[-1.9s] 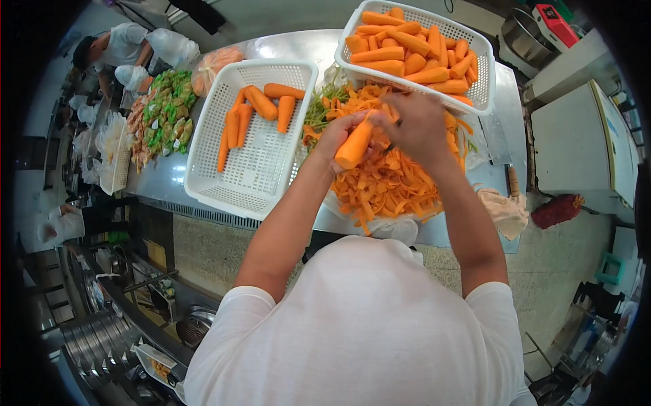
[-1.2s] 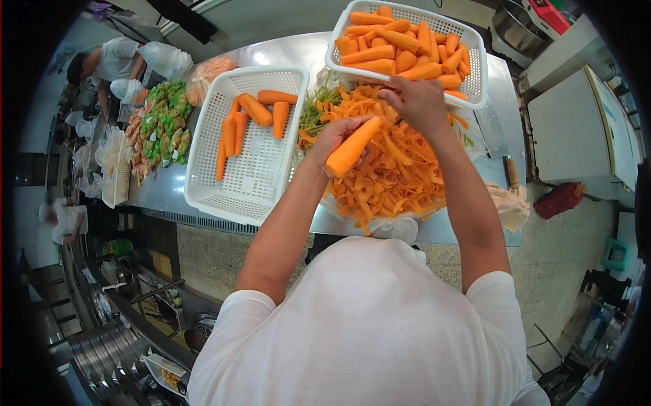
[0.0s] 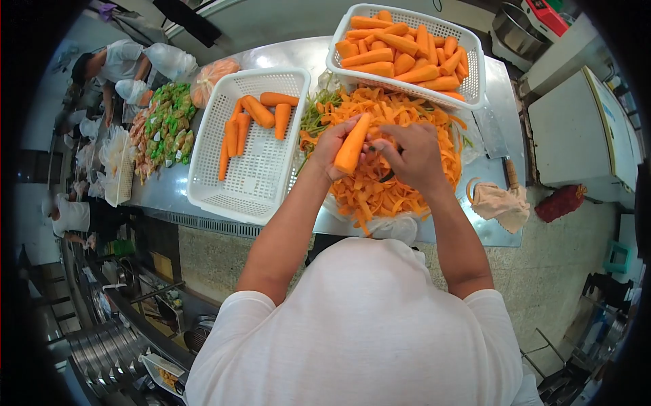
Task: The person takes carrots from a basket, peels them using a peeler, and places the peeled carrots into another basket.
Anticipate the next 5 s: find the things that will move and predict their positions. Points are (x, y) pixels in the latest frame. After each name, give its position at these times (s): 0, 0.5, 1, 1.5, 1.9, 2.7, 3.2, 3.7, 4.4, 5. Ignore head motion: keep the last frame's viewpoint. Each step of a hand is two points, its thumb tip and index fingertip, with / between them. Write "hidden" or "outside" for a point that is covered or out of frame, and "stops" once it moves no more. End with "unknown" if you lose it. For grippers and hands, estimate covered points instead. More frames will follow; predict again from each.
black vegetable peeler: (386, 162) (424, 165) (448, 177) (401, 151) (406, 138) (388, 143) (384, 141) (384, 136) (394, 123) (402, 141)
orange carrot: (352, 144) (399, 57) (396, 41) stops
orange carrot: (231, 137) (231, 137) (231, 128) (309, 138) (367, 163) (370, 164) (367, 161) (367, 156) (363, 151) (352, 161)
left hand: (352, 116)/(367, 118) (367, 60)/(365, 56) (243, 130)/(224, 122) (314, 118)/(323, 116) (376, 140)/(382, 140) (371, 140)/(373, 144) (369, 138)/(371, 142) (363, 129)/(370, 139) (357, 120)/(368, 129) (346, 130)/(369, 146)
right hand: (376, 145)/(383, 138) (430, 144)/(428, 151) (461, 156)/(446, 164) (401, 126)/(406, 133) (404, 112)/(408, 115) (387, 121)/(390, 120) (382, 114)/(388, 114) (377, 114)/(385, 116) (388, 98)/(394, 104) (403, 117)/(405, 123)

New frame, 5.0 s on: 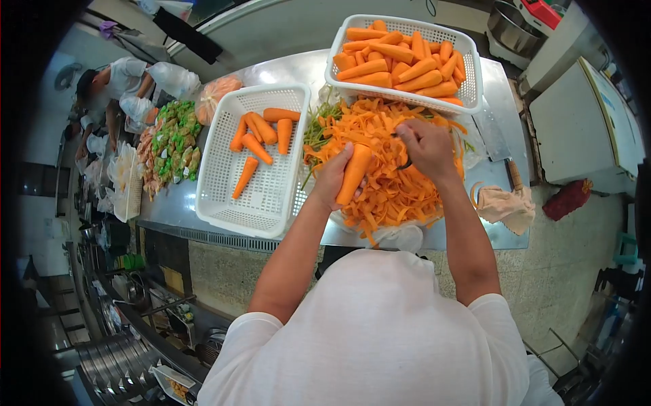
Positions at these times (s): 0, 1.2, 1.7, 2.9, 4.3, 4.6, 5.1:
black vegetable peeler: (402, 150) (397, 173) (366, 170) (374, 157) (378, 138) (368, 167) (364, 171)
orange carrot: (353, 174) (373, 151) (354, 156) (358, 149) (356, 155) (354, 155) (352, 159)
left hand: (346, 143)/(370, 158) (369, 128)/(383, 125) (349, 127)/(361, 123) (356, 123)/(367, 117) (359, 127)/(373, 122) (357, 123)/(371, 121) (357, 128)/(369, 123)
right hand: (401, 127)/(404, 133) (398, 147)/(404, 140) (349, 152)/(354, 137) (361, 137)/(367, 127) (358, 132)/(366, 121) (359, 137)/(370, 125) (348, 159)/(358, 147)

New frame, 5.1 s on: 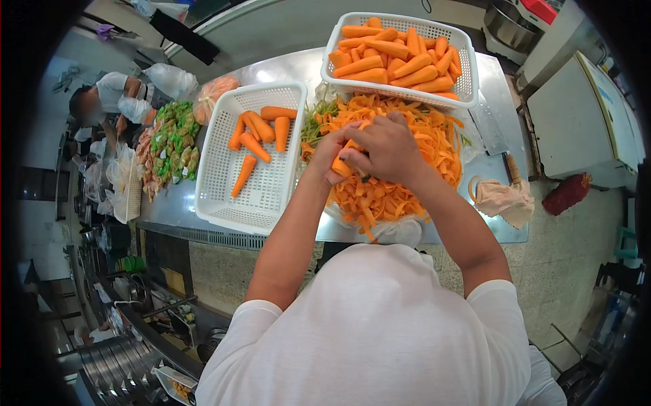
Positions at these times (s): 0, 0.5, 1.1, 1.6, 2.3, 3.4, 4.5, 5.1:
black vegetable peeler: (360, 165) (419, 127) (450, 160) (416, 146) (391, 144) (387, 135) (389, 127) (412, 127)
orange carrot: (349, 154) (359, 146) hidden hidden hidden hidden hidden hidden
long orange carrot: (243, 176) (243, 176) (243, 176) (290, 152) (365, 170) (367, 158) (361, 161) (355, 165)
left hand: (353, 124)/(365, 119) (370, 124)/(381, 124) (256, 142)/(247, 137) (287, 140)/(289, 123) (365, 144)/(377, 153) (363, 126)/(376, 135) (360, 128)/(371, 139) (359, 128)/(369, 131)
right hand: (344, 154)/(354, 141) (418, 107)/(422, 114) (459, 140)/(458, 146) (420, 123)/(423, 132) (389, 120)/(395, 121) (381, 115)/(384, 118) (382, 109)/(388, 110) (401, 110)/(408, 117)

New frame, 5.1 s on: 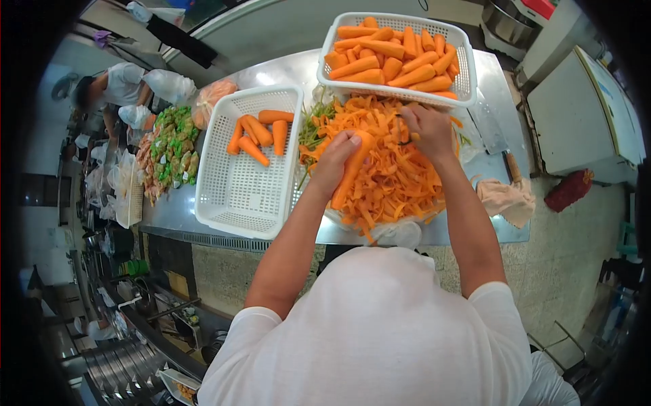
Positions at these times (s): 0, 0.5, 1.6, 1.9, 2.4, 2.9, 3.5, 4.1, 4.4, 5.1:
black vegetable peeler: (409, 128) (420, 139) (371, 117) (356, 170) (356, 172) (358, 161) (375, 119) (386, 103) (346, 173) (385, 147)
long orange carrot: (351, 170) (317, 120) (345, 151) (340, 144) (348, 147) (345, 157) (348, 152) (344, 152) (339, 142) (343, 135)
left hand: (355, 131)/(365, 134) (308, 95)/(321, 85) (346, 126)/(363, 125) (338, 118)/(354, 119) (346, 121)/(360, 112) (348, 127)/(360, 120) (351, 126)/(366, 116) (349, 128)/(362, 117) (344, 116)/(357, 109) (341, 120)/(360, 126)
right hand: (398, 111)/(405, 117) (418, 118)/(423, 126) (358, 110)/(363, 95) (341, 144)/(345, 126) (337, 160)/(342, 141) (337, 154)/(346, 138) (362, 113)/(371, 100) (379, 90)/(390, 84) (326, 160)/(333, 138) (367, 129)/(374, 115)

